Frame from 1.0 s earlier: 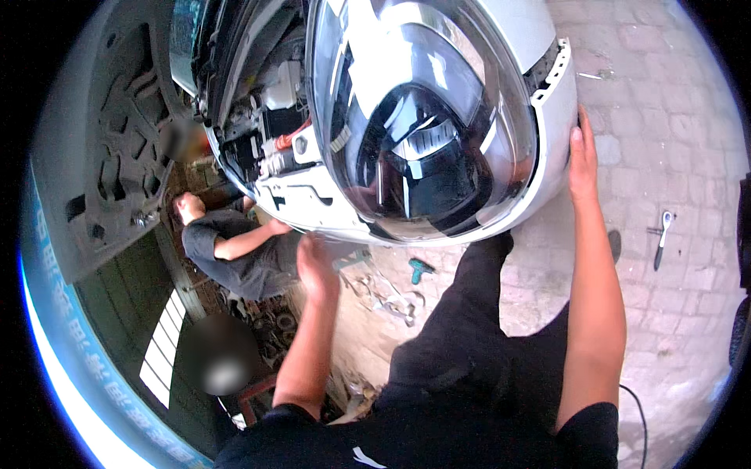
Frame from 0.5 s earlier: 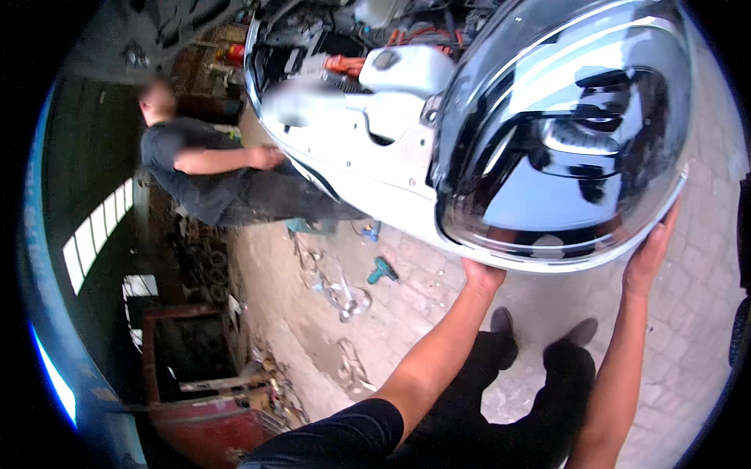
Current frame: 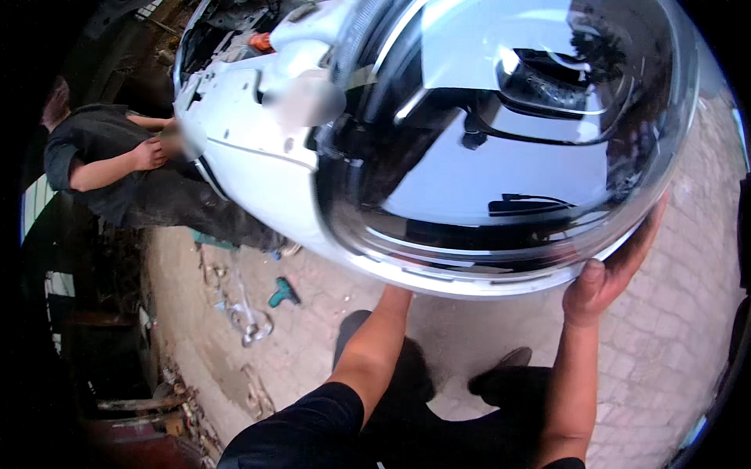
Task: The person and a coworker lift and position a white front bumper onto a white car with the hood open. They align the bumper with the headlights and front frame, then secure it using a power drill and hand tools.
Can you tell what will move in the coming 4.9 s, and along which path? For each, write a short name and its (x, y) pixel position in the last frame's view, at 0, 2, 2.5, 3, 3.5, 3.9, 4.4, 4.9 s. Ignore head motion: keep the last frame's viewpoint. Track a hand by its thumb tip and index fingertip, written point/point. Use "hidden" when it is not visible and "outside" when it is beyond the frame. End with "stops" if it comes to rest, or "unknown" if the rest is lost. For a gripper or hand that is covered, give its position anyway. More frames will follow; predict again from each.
white front bumper: (258, 182) (264, 171) (295, 164) (308, 152) (313, 152) (326, 129) (338, 154) (365, 144)
left hand: (387, 241)/(406, 226) (434, 230)/(428, 219) (409, 230)/(423, 211) (419, 226)/(419, 207) (407, 226)/(421, 204) (419, 225)/(433, 207) (422, 236)/(433, 217) (419, 233)/(438, 220)
right hand: (592, 265)/(657, 202) (681, 132)/(674, 126) (701, 134)/(689, 125) (700, 117)/(687, 113) (710, 144)/(707, 129) (395, 312)/(404, 313) (411, 294)/(420, 307) (415, 281)/(423, 300)

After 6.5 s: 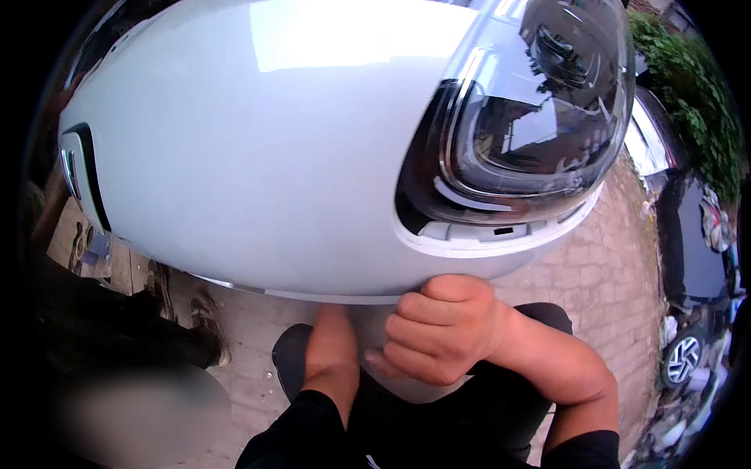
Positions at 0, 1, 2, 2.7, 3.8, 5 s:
white front bumper: (235, 176) (204, 148) (208, 166) (138, 133) (40, 255) (109, 241)
left hand: (307, 264)/(321, 249) (307, 271)/(321, 259) (313, 272)/(326, 261) (352, 304)/(366, 305) (241, 106)/(197, 158) (366, 73)/(319, 11)
right hand: (383, 338)/(423, 342) (400, 329)/(425, 330) (408, 302)/(450, 320) (394, 300)/(437, 312) (406, 305)/(445, 314) (419, 290)/(451, 298)

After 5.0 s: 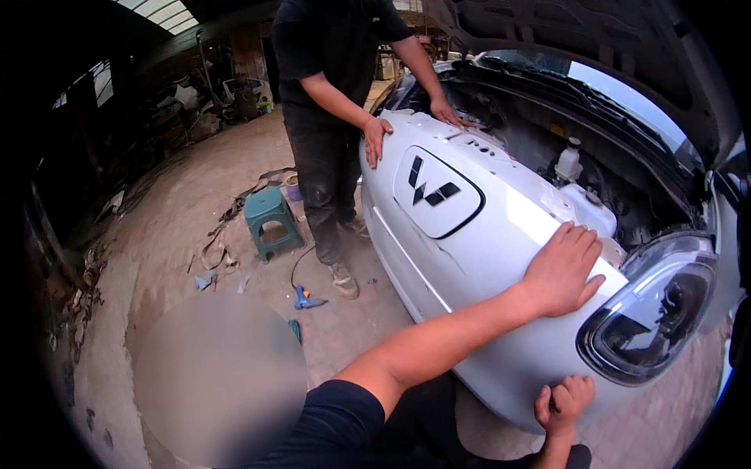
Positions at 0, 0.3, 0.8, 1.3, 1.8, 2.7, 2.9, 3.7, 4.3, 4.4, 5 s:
white front bumper: (469, 252) (467, 250) (439, 253) (462, 252) (459, 254) (531, 253) (531, 253) (493, 228) (491, 206) (491, 197) (478, 185)
left hand: (598, 281)/(597, 243) (592, 297)/(599, 246) (501, 290)/(488, 246) (413, 321)/(434, 323) (417, 327)/(436, 322) (404, 344)/(410, 347) (463, 434)/(470, 422) (522, 403)/(521, 414) (525, 386)/(531, 388) (527, 383)/(533, 385) (536, 381)/(548, 381)
right hand: (546, 390)/(557, 402) (547, 387)/(557, 400) (550, 386)/(559, 397) (563, 385)/(568, 391) (563, 388)/(572, 390) (551, 445)/(564, 452) (606, 423)/(608, 423) (643, 370)/(643, 370) (660, 359)/(647, 365) (658, 358)/(646, 364) (653, 356)/(643, 360)

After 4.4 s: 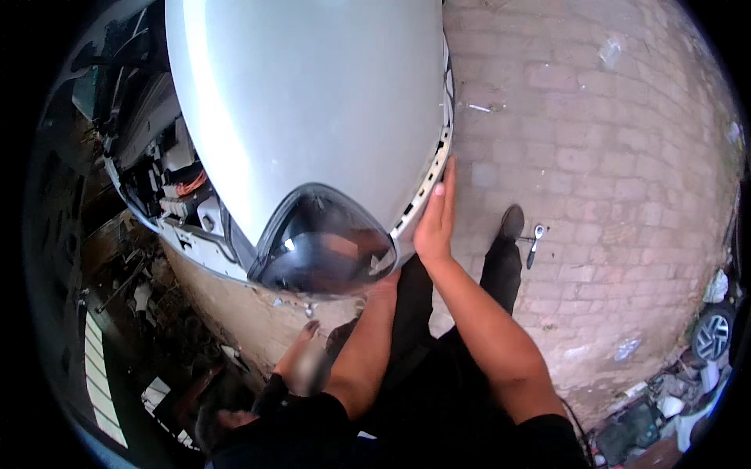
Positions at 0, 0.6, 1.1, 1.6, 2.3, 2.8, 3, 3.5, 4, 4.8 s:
white front bumper: (217, 258) (211, 260) (257, 232) stops
left hand: (357, 247)/(372, 229) (354, 253)/(367, 237) (408, 295)/(421, 287) (353, 330)/(368, 303) (452, 420)/(454, 416) (489, 445)/(490, 442) (488, 446)/(489, 443) (473, 446)/(473, 444) (428, 432)/(427, 428) (302, 433)/(301, 431)
right hand: (441, 185)/(453, 160) (419, 202)/(438, 169) (560, 254)/(566, 244) (623, 274)/(620, 267) (597, 386)/(604, 371) (569, 434)/(572, 435) (568, 438)/(569, 439) (527, 447)/(533, 444) (443, 420)/(450, 415) (288, 443)/(301, 443)

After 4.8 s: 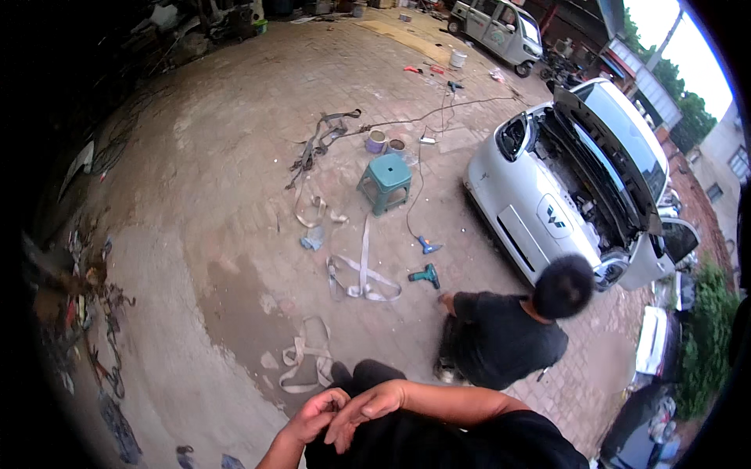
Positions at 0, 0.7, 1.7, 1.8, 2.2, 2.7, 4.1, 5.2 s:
left hand: (337, 413)/(345, 405) (262, 172)/(261, 166) (400, 137)/(401, 143) (414, 135)/(414, 141) (460, 118)/(459, 123) (493, 141)/(493, 144) (492, 135)/(490, 141) (498, 129)/(494, 137)
right hand: (368, 408)/(328, 438) (263, 140)/(237, 165) (423, 141)/(405, 144) (444, 145)/(427, 149) (513, 157)/(505, 160) (515, 159)/(512, 168) (540, 161)/(536, 171) (527, 185)/(530, 195)

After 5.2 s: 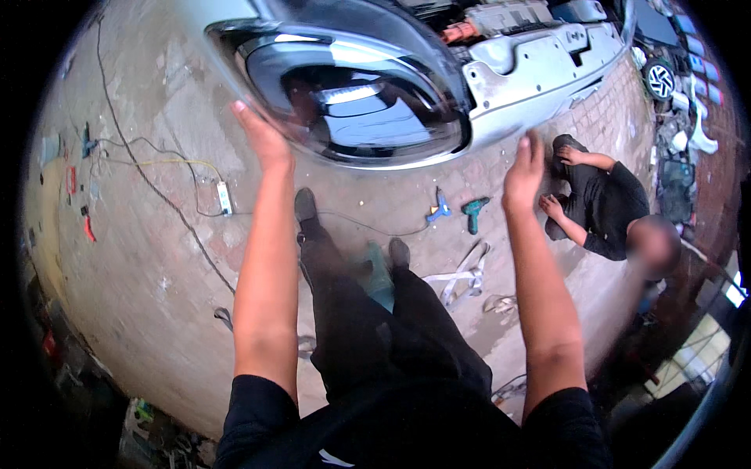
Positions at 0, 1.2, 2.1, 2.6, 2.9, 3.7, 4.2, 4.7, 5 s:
left hand: (238, 109)/(245, 102) (281, 149)/(271, 129) (274, 154)/(275, 134) (281, 163)/(270, 135) (280, 161)/(269, 135) (292, 170)/(285, 134) (296, 162)/(286, 125) (301, 158)/(267, 123) (293, 156)/(263, 126)
right hand: (523, 139)/(529, 129) (499, 111)/(519, 117) (504, 112)/(521, 119) (506, 84)/(530, 74) (506, 83)/(528, 72) (518, 84)/(529, 72) (525, 84)/(534, 71) (512, 84)/(527, 73) (500, 87)/(521, 76)

